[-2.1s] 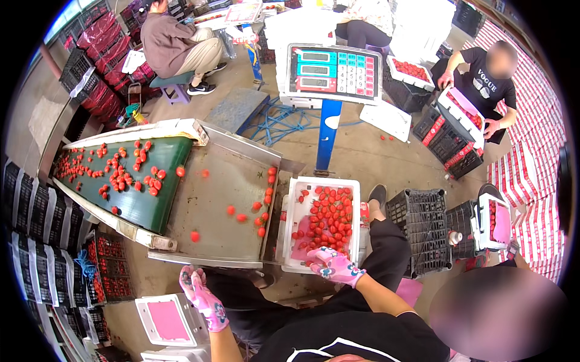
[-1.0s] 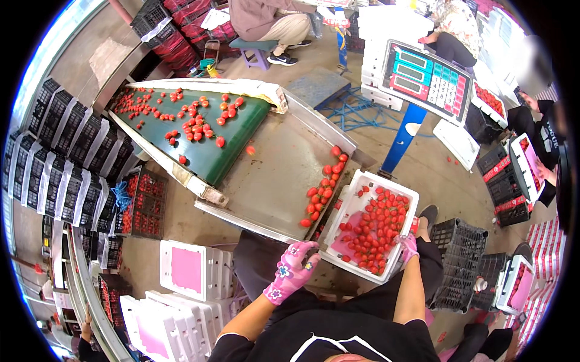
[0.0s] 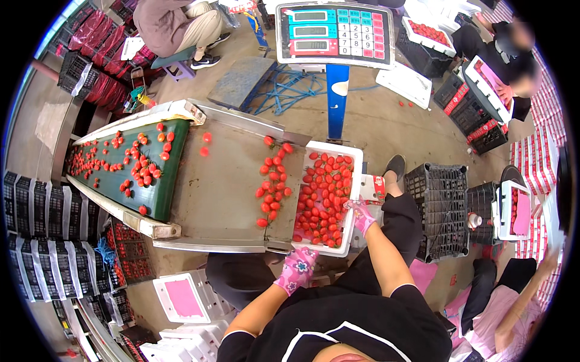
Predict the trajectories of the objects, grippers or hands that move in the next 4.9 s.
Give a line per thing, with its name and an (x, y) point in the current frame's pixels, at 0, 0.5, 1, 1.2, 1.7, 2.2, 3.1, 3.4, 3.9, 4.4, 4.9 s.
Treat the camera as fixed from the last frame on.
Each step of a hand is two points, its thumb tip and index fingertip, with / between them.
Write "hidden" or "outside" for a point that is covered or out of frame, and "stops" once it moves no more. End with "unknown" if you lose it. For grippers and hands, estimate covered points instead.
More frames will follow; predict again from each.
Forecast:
hinged metal chute gate: (286, 195) (294, 184) (294, 184) (294, 184) (294, 184) (286, 196) (280, 194) (275, 194) stops
red cherry tomato: hidden hidden hidden hidden hidden hidden hidden (374, 181) (389, 166) hidden hidden
left hand: (313, 266)/(312, 255) (282, 231)/(276, 218) (281, 231)/(272, 215) (283, 183)/(277, 166) (307, 205)/(305, 192) (300, 268)/(299, 255) (277, 249)/(277, 249) (277, 251)/(275, 248) (316, 274)/(319, 270) (285, 293)/(285, 287) (291, 278)/(289, 272)
right hand: (346, 202)/(349, 194) (346, 202)/(350, 193) (344, 204)/(349, 194) (345, 206)/(351, 194) (344, 206)/(349, 194) (348, 206)/(352, 196) (358, 201)/(361, 192) (365, 199)/(372, 190) (394, 164)/(393, 163) (381, 166)/(380, 165) (380, 164)/(383, 161)

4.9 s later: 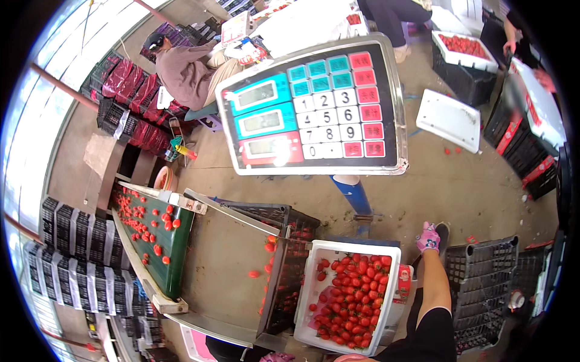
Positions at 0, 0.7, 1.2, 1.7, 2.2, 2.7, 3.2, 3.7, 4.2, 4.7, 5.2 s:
handful of cherry tomatoes: hidden hidden hidden hidden hidden hidden hidden hidden (256, 240) (250, 288) (315, 308)
left hand: (294, 358)/(294, 352) outside (193, 329)/(183, 325) (164, 266)/(159, 256) (165, 235)/(158, 229) (197, 219)/(194, 208) (251, 301)/(257, 293) (253, 279)/(264, 274) (241, 234)/(256, 225) (238, 271)/(254, 270) (302, 299)/(313, 279)
right hand: (420, 233)/(424, 229) (380, 284)/(382, 272) (452, 269)/(451, 266) (443, 272)/(443, 270) (427, 285)/(428, 284) (431, 284)/(432, 281) (366, 283)/(366, 274) (253, 261)/(255, 240) (245, 244)/(254, 228) (238, 292)/(241, 275) (324, 310)/(338, 291)

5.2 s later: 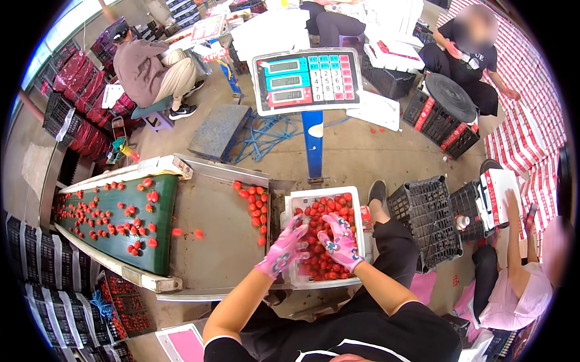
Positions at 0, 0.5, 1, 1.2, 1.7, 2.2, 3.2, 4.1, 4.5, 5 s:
white foam box of tomatoes: (326, 237) (326, 237) (326, 237) (326, 237) (326, 237) (326, 237) (326, 237) (326, 236) (337, 220) (342, 222)
handful of cherry tomatoes: hidden hidden (249, 201) (241, 196) (258, 218) hidden hidden hidden hidden hidden
left hand: (302, 229)/(303, 215) (242, 257)/(249, 250) (245, 197)/(258, 192) (234, 194)/(244, 185) (248, 211)/(254, 213) (303, 240)/(297, 225) (271, 271)/(266, 264) stops
right hand: (321, 234)/(327, 217) (265, 233)/(262, 216) (247, 206)/(246, 184) (239, 203)/(241, 185) (254, 218)/(254, 208) (344, 238)/(345, 226) (356, 240)/(362, 232) (354, 237)/(355, 230) (368, 224)/(370, 220) (372, 223)/(373, 218)

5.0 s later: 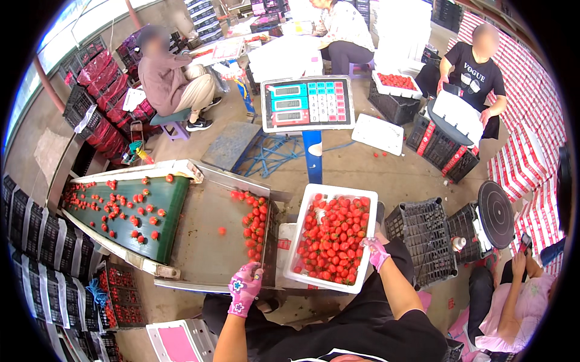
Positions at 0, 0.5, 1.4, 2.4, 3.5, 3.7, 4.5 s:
white foam box of tomatoes: (332, 238) (314, 252) stops
handful of cherry tomatoes: hidden hidden (245, 242) (236, 211) (238, 224) (239, 224) (311, 240)
left hand: (259, 271)/(256, 265) (254, 272)/(251, 268) (239, 258)/(238, 251) (229, 213)/(237, 208) (228, 217)/(232, 213) (226, 216)/(230, 213) (302, 229)/(300, 225)
right hand: (360, 240)/(362, 236) (341, 250)/(343, 242) (245, 231)/(245, 212) (232, 214)/(239, 205) (234, 222)/(244, 207) (231, 223)/(239, 212) (313, 231)/(317, 224)

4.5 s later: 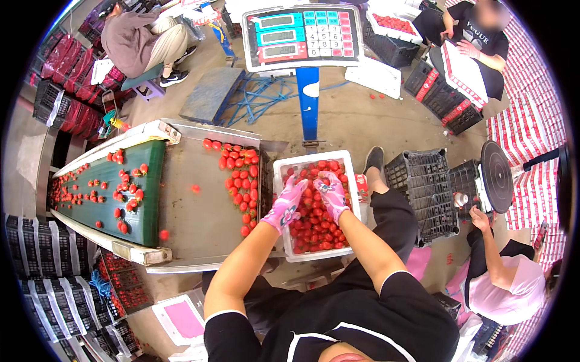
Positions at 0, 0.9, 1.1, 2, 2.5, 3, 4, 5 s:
handful of cherry tomatoes: hidden hidden hidden (242, 196) (221, 180) (237, 180) hidden hidden
left hand: (300, 181)/(296, 176) (174, 284)/(167, 279) (195, 272)/(193, 267) (230, 203)/(237, 197) (205, 172)/(219, 164) (234, 179)/(237, 173) (249, 253)/(224, 222) (242, 180)/(226, 167)
right hand: (312, 181)/(315, 172) (313, 193)/(314, 183) (280, 193)/(279, 182) (221, 170)/(226, 149) (205, 175)/(213, 167) (240, 182)/(240, 169) (269, 200)/(269, 187) (221, 173)/(226, 157)

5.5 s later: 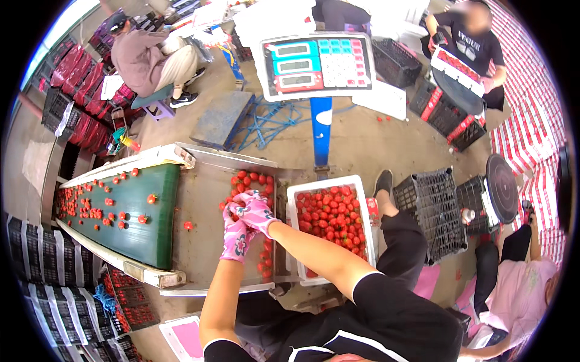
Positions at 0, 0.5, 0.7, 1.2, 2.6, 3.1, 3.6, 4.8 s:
handful of cherry tomatoes: (237, 207) (302, 214) (322, 214) hidden hidden hidden hidden hidden
left hand: (247, 210)/(231, 198) (304, 218)/(293, 199) (323, 222)/(317, 203) (262, 262)/(255, 230) (293, 248)/(296, 231) (302, 273)/(304, 259) (335, 308)/(335, 300) (321, 274)/(322, 271)
right hand: (232, 207)/(236, 200) (295, 208)/(293, 200) (324, 211)/(324, 202) (346, 219)/(345, 212) (370, 227)/(369, 223) (323, 236)/(321, 224) (326, 254)/(323, 242) (359, 228)/(366, 219)

